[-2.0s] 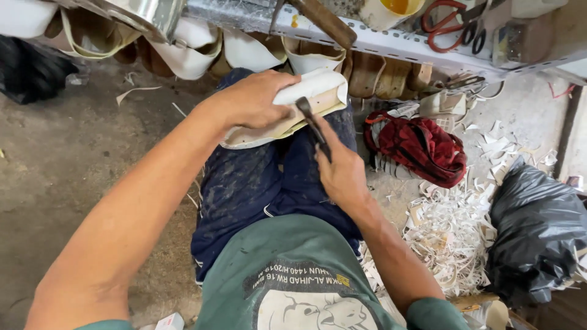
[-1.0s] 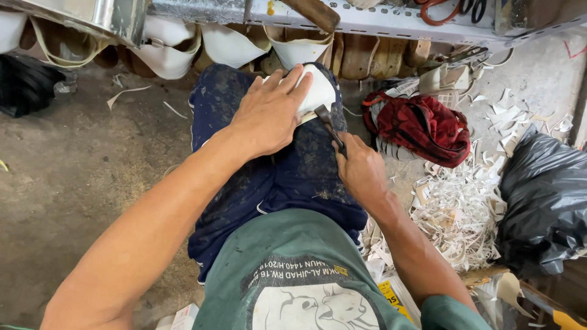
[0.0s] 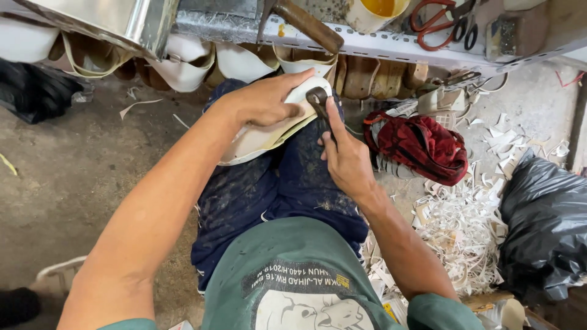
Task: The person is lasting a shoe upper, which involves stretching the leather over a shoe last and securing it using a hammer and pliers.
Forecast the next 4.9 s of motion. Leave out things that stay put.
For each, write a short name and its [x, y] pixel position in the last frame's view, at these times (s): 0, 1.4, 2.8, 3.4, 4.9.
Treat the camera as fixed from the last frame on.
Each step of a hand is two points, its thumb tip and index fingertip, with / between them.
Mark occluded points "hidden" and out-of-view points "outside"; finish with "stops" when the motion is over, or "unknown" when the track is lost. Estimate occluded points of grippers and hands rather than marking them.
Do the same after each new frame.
white leather shoe on a last: [279, 119] [267, 123] [272, 120] stops
dark metal lasting pliers: [325, 117] [302, 159] [301, 163] [304, 176] [313, 149]
left hand: [299, 112]/[315, 70] [248, 143]/[250, 121] [260, 136]/[257, 113] [262, 140]/[261, 117] [262, 137]/[270, 112]
right hand: [328, 137]/[335, 103] [306, 175]/[302, 148] [299, 176]/[304, 171] [303, 185]/[299, 173] [309, 156]/[312, 149]

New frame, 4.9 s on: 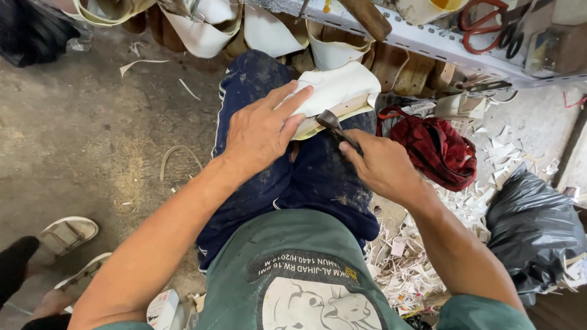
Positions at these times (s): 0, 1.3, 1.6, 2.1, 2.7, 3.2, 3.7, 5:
white leather shoe on a last: [312, 105] [317, 102] [319, 114] [317, 107] [312, 117] [312, 115] [310, 115] [316, 109]
dark metal lasting pliers: [344, 136] [355, 133] [346, 157] [348, 159] [337, 192] stops
wooden-handled cobbler's hammer: [358, 11] [358, 11] [358, 11] [358, 11] outside [338, 111] [337, 103] [364, 132]
left hand: [300, 116]/[311, 91] [311, 115]/[315, 88] [319, 134]/[320, 97] [328, 121]/[313, 71] [301, 114]/[288, 99] [306, 117]/[289, 99] [307, 118]/[291, 98] [316, 129]/[290, 98]
right hand: [342, 144]/[343, 136] [356, 144]/[357, 141] [345, 166]/[352, 168] [345, 168]/[352, 167] [346, 4]/outside [332, 123]/[338, 127] [326, 118]/[336, 114] [369, 132]/[366, 120]

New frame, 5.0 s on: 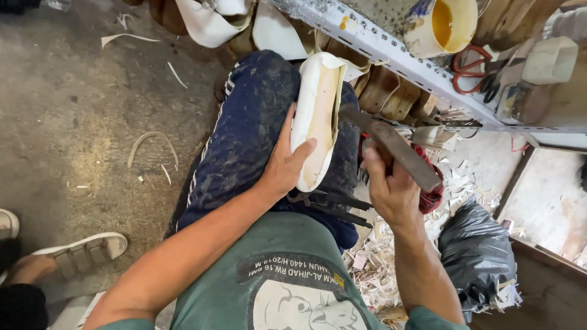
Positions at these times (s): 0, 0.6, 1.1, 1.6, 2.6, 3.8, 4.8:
white leather shoe on a last: [317, 121] [316, 124] [319, 122] [319, 125] [317, 128] [308, 124] [327, 133]
wooden-handled cobbler's hammer: [388, 154] [379, 129] [362, 155] [353, 176] [336, 196] [334, 169] [412, 161]
left hand: [316, 141]/[293, 106] [316, 147]/[298, 109] [319, 150]/[298, 106] [323, 160]/[298, 109] [319, 175]/[294, 109] [299, 148]/[295, 121] [308, 163]/[302, 137]
right hand: [367, 152]/[366, 140] [348, 119]/[354, 114] [326, 147]/[341, 136] [336, 169]/[347, 163] [327, 188]/[332, 182] [319, 162]/[323, 158] [383, 139]/[384, 129]

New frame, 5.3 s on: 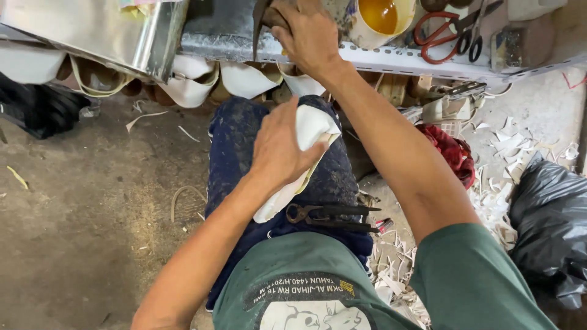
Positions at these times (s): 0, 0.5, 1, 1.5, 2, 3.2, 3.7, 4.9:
white leather shoe on a last: [295, 160] [271, 131] [274, 127] [273, 133] [277, 125] [282, 99] [282, 98] [281, 134]
dark metal lasting pliers: [330, 216] [330, 216] [347, 213] [307, 184] [305, 173] [302, 128] [303, 133] [293, 177]
wooden-handled cobbler's hammer: [280, 20] [287, 41] stops
left hand: [320, 141]/[294, 99] [246, 159]/[223, 130] [288, 138]/[285, 126] [259, 159]/[250, 133] [263, 147]/[262, 128] [260, 110]/[268, 84] [264, 108]/[269, 82] [275, 153]/[273, 113]
right hand: [277, 30]/[277, 11] [339, 180]/[343, 176] [353, 210]/[326, 214] [301, 197]/[305, 181] [297, 187]/[299, 186] [297, 144]/[296, 152] [297, 146]/[304, 164] [287, 188]/[292, 188]

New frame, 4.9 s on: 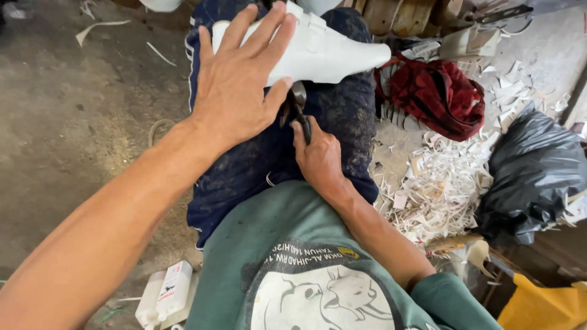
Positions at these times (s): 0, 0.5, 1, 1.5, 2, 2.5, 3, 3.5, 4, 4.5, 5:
white leather shoe on a last: [298, 53] [316, 33] [306, 40] [303, 46] [302, 44] [301, 40] [305, 60] [304, 40] [301, 38] [299, 29] [307, 40]
dark metal lasting pliers: [299, 115] [327, 112] [327, 74] [314, 78] [314, 122] [301, 103] [295, 125] [317, 97] [298, 83] [383, 139] [362, 112]
left hand: [287, 81]/[290, 20] [299, 55]/[291, 11] [305, 60]/outside [296, 72]/[286, 3] [259, 90]/[263, 26] [257, 89]/[262, 38] [260, 119]/[265, 54] [272, 59]/[266, 19] [271, 72]/[260, 23] [328, 39]/outside [306, 64]/[312, 8]
right hand: [293, 127]/[298, 127] [320, 137]/[322, 105] [326, 99]/[337, 66] [315, 104]/[323, 65] [309, 132]/[309, 135] [304, 114]/[302, 129] [298, 135]/[300, 129] [316, 121]/[329, 58] [301, 104]/[308, 64] [385, 119]/[362, 114] [355, 128]/[355, 136]

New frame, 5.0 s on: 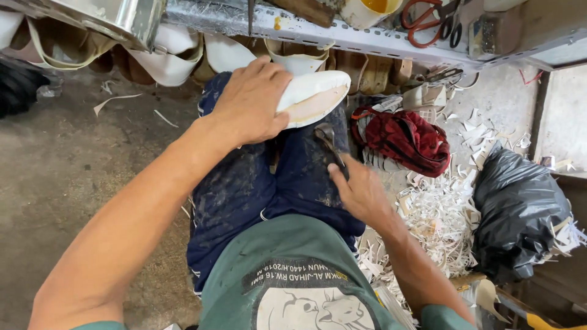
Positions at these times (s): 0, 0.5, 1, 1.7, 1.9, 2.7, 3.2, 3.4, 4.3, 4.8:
white leather shoe on a last: [286, 101] [283, 105] [284, 111] [277, 102] [279, 104] [275, 106] [273, 107] [279, 108] [279, 115] [271, 119]
dark metal lasting pliers: [337, 153] [330, 137] [329, 149] [336, 137] [332, 129] [337, 131] [337, 123] [335, 122] [326, 193] [307, 190]
wooden-handled cobbler's hammer: [295, 7] hidden hidden hidden hidden hidden hidden hidden hidden outside
left hand: [286, 118]/[288, 78] [280, 121]/[293, 87] [270, 125]/[293, 96] [290, 110]/[288, 75] [294, 113]/[292, 75] unknown
right hand: [332, 166]/[334, 173] [335, 153]/[341, 143] [337, 163]/[338, 153] [344, 150]/[338, 130] [341, 148]/[333, 122] [341, 143]/[341, 132] [344, 132]/[343, 128] [341, 131]/[339, 122] [324, 197]/[329, 195] [277, 12]/outside

